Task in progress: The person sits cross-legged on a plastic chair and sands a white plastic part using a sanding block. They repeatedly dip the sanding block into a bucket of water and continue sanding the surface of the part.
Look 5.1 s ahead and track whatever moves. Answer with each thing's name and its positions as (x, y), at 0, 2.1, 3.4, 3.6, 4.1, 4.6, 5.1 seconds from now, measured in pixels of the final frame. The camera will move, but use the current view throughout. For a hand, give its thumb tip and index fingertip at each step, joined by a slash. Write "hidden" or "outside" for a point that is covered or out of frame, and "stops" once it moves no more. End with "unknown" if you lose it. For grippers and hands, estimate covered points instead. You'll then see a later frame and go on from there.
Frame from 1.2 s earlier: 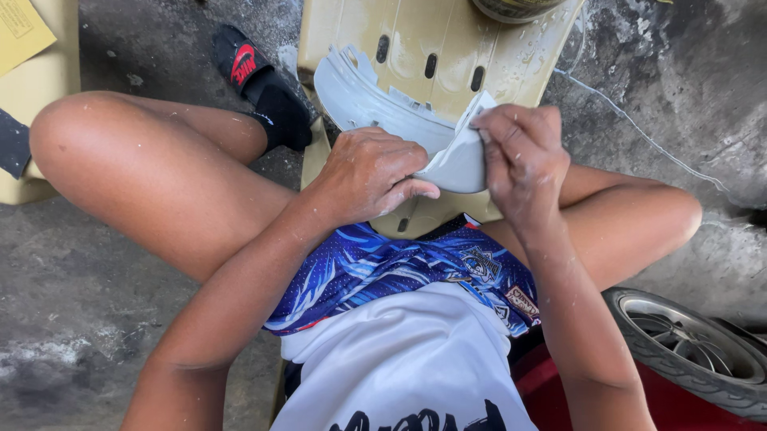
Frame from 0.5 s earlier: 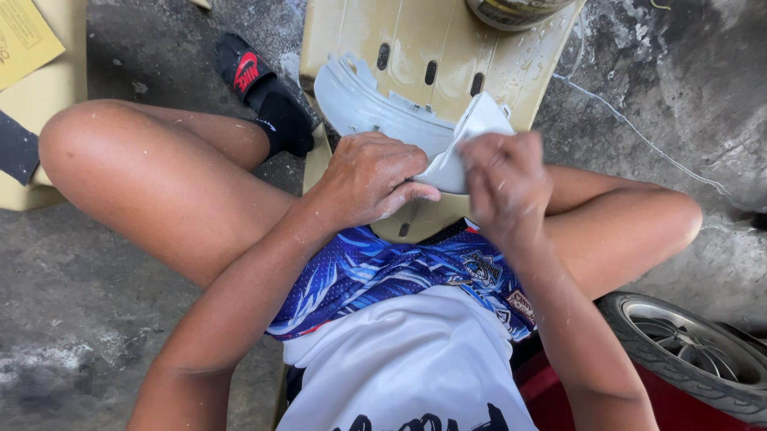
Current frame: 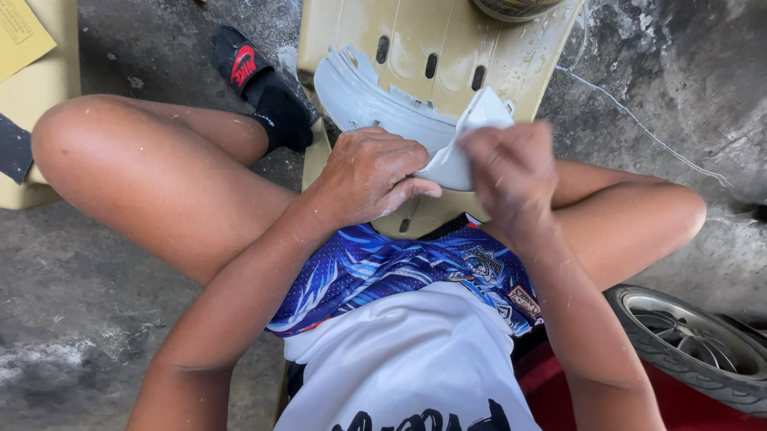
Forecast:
small dark piece of sandpaper: hidden outside (479, 111) (451, 147) (473, 117) (454, 142) (432, 164)
left hand: (441, 195)/(406, 173) (446, 184)/(417, 159) (449, 180)/(419, 158) (449, 182)/(417, 160) (446, 183)/(415, 161) (446, 182)/(411, 163) (439, 177)/(415, 159)
right hand: (467, 161)/(454, 149) outside (480, 137)/(469, 124) (476, 151)/(464, 136) (477, 150)/(465, 133) (468, 155)/(456, 144) (459, 168)/(447, 154)

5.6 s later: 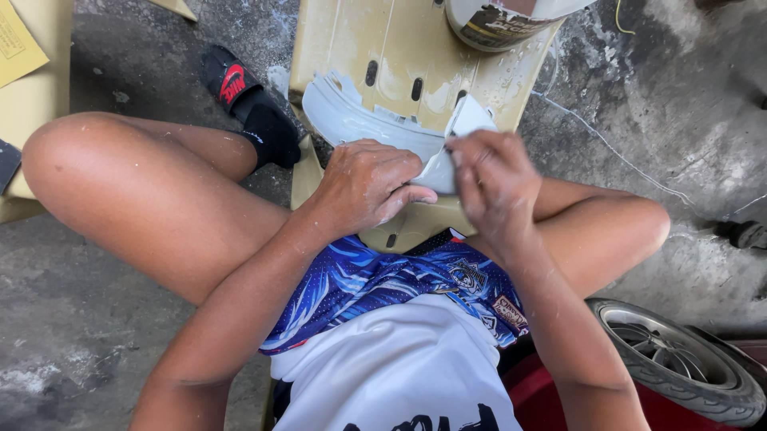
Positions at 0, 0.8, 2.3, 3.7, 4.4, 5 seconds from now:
curved white plastic part: (401, 136) (401, 136) (395, 135) (347, 80) (333, 74) (334, 78)
small dark piece of sandpaper: (452, 144) (438, 157) hidden (444, 115) (432, 92) hidden
left hand: (433, 200)/(403, 181) (430, 199)/(399, 181) (430, 200)/(398, 182) (385, 154)/(383, 130) (373, 146)/(361, 132) (375, 140)/(369, 135)
right hand: (454, 168)/(445, 157) (452, 174)/(442, 163) (458, 152)/(452, 147) (436, 108)/(446, 76) (425, 111)/(430, 63) (427, 109)/(436, 49)

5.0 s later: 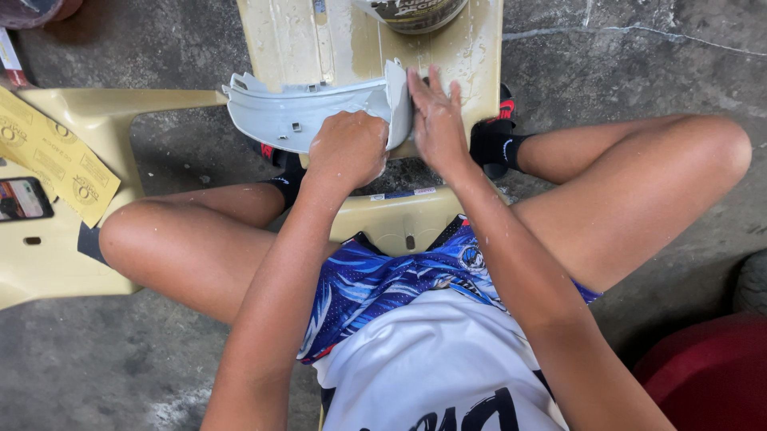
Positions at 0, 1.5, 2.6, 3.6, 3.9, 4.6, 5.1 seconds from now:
left hand: (376, 151)/(370, 148) (388, 133)/(389, 131) (379, 135)/(379, 133) (376, 133)/(380, 80) (383, 142)/(382, 75) (384, 135)/(387, 81) (386, 133)/(387, 77)
right hand: (412, 105)/(394, 48) (430, 125)/(401, 58) (418, 125)/(391, 63) (416, 106)/(390, 52) (416, 124)/(390, 59) stops

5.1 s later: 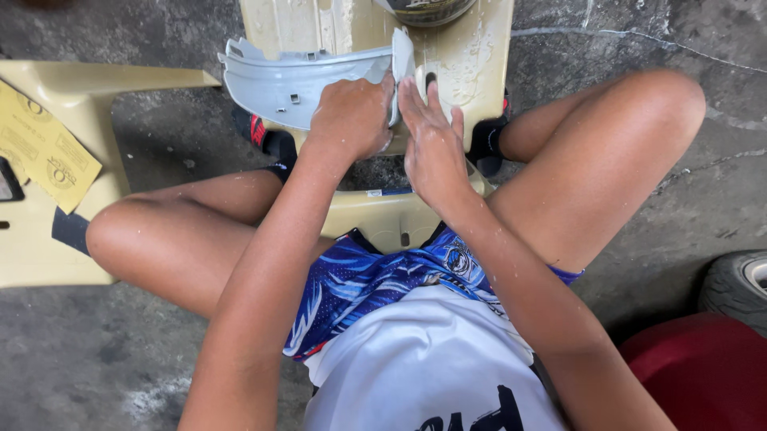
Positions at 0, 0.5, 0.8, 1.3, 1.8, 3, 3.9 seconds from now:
curved white plastic part: (319, 84) (319, 81) (321, 82) (325, 76) (332, 76) (331, 73) (327, 69)
left hand: (385, 126)/(388, 69) (383, 123)/(388, 74) (386, 122)/(390, 77) (390, 120)/(395, 93) (399, 112)/(408, 83) (394, 109)/(401, 96) (387, 108)/(389, 102)
right hand: (418, 118)/(395, 47) (417, 98)/(395, 27) (418, 106)/(396, 35) (424, 94)/(398, 23) (431, 76)/(401, 11) (433, 101)/(408, 34) (423, 113)/(403, 49)

